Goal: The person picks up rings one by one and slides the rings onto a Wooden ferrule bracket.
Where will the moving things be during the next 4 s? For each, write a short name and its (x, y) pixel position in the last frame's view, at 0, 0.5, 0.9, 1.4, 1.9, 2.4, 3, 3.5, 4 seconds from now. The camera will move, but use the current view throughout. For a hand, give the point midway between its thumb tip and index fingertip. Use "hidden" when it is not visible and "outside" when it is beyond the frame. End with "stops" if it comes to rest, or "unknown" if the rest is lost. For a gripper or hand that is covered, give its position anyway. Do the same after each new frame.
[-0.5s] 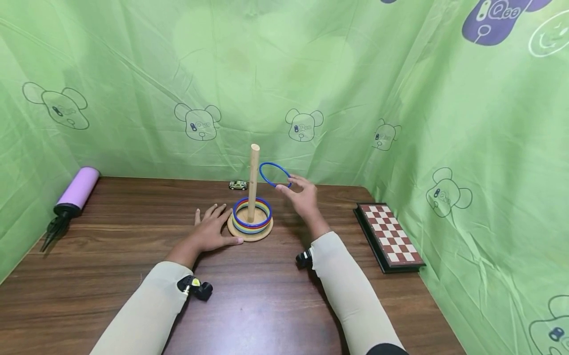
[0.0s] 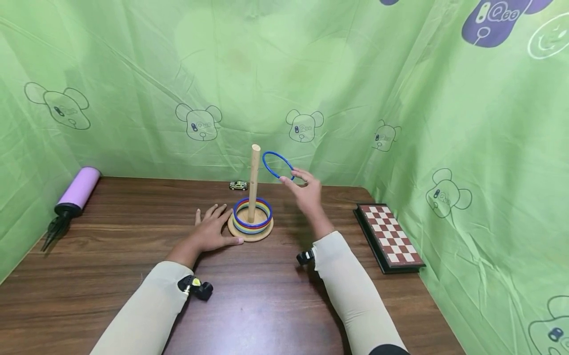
blue plastic ring: (278, 166) (279, 151) (267, 150) (260, 165) (259, 183) (259, 193) (257, 199) (254, 207) (254, 209)
right hand: (284, 175) (284, 163) (274, 162) (268, 176) (268, 192) (267, 201) (265, 207) (263, 214) (263, 214)

